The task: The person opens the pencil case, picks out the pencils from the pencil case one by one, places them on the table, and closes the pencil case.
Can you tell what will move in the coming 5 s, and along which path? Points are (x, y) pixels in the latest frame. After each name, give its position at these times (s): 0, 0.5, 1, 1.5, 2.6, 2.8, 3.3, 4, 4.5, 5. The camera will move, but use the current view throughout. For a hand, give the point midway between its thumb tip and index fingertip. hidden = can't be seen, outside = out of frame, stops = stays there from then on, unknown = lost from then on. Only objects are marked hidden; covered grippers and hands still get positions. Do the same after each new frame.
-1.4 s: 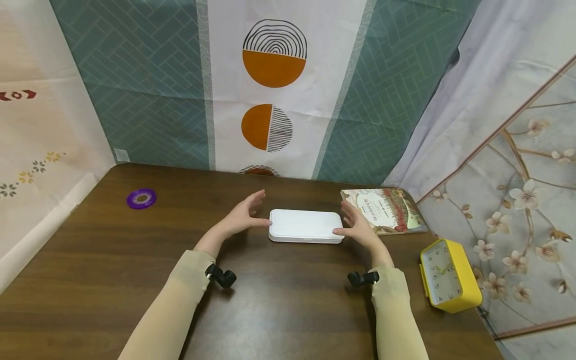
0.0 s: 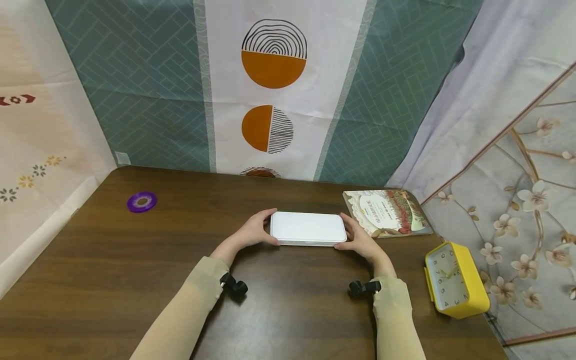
white pencil case: (309, 229) (309, 229) (309, 229) (309, 228) (308, 216) stops
left hand: (276, 226) (276, 225) (278, 228) (278, 224) (271, 189) (271, 192) (271, 195) (271, 195) (270, 195) (273, 188)

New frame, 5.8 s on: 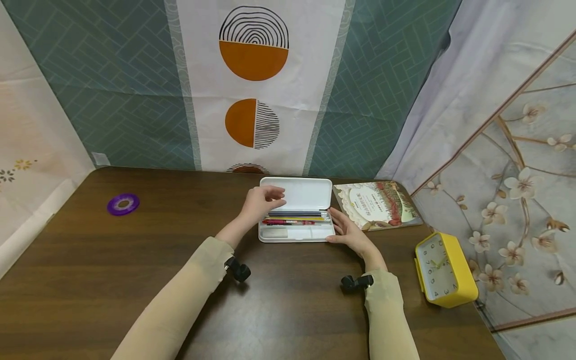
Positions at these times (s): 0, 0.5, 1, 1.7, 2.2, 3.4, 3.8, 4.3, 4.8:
dark blue pencil: (294, 212) (294, 212) (294, 212) (295, 212) (294, 212) (279, 206) (253, 203) (226, 207) (222, 212)
left hand: (282, 197) (286, 208) (286, 212) (286, 213) (286, 212) (269, 203) (241, 200) (216, 204) (210, 208)

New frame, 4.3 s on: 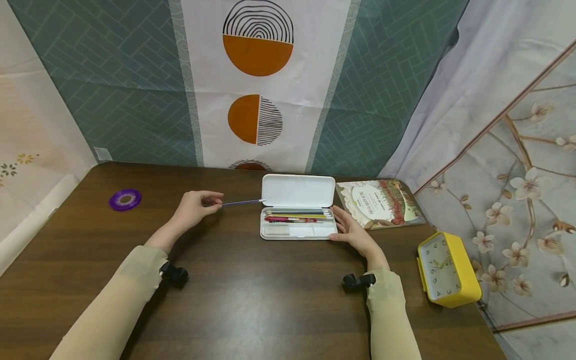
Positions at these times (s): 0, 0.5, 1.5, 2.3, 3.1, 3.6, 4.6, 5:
dark blue pencil: (229, 204) (224, 210) (223, 215) (229, 211) stops
yellow pencil: (298, 215) (298, 215) (298, 215) (298, 215) (298, 215) (298, 215) (298, 215) (317, 215)
left hand: (218, 201) (212, 205) (212, 211) (229, 203) (303, 201) (320, 208) (314, 216) (314, 215)

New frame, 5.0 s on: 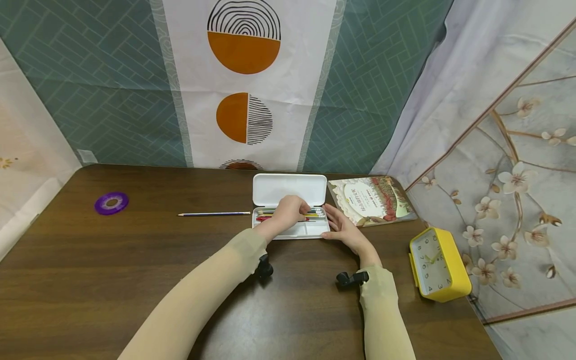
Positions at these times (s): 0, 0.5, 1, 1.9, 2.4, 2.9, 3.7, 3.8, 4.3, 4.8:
yellow pencil: (309, 214) (288, 213) (288, 214) (285, 212) (270, 208) (230, 204) (211, 216) (212, 217) stops
left hand: (306, 214) (306, 214) (306, 214) (304, 208) (288, 203) (248, 200) (227, 212) (227, 213) stops

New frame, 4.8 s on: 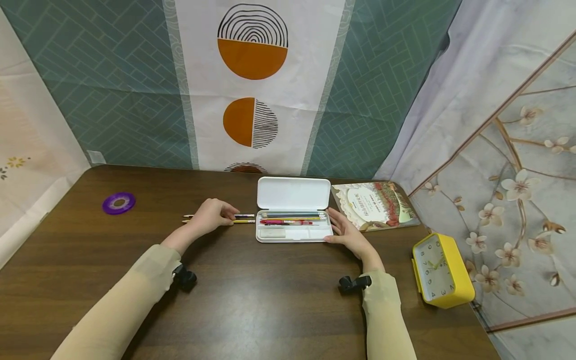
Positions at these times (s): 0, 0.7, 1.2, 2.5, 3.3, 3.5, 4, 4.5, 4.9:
left hand: (233, 218) (233, 218) (235, 214) (285, 212) (280, 214) stops

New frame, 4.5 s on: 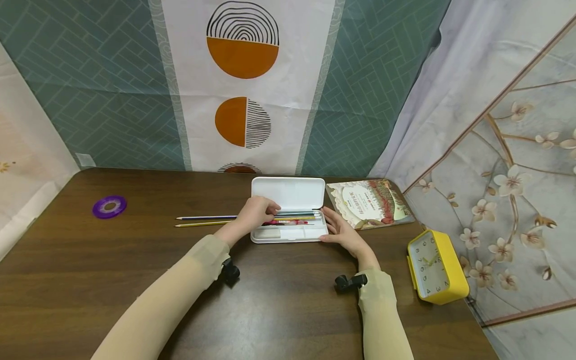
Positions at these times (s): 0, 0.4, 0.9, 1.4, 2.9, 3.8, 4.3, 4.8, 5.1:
dark green pencil: (290, 215) (290, 215) (289, 215) (287, 214) (266, 208) (217, 212) (212, 220) (213, 225) (213, 225)
left hand: (274, 214) (274, 213) (274, 212) (274, 212) (251, 206) (195, 212) (190, 220) (192, 223) (192, 224)

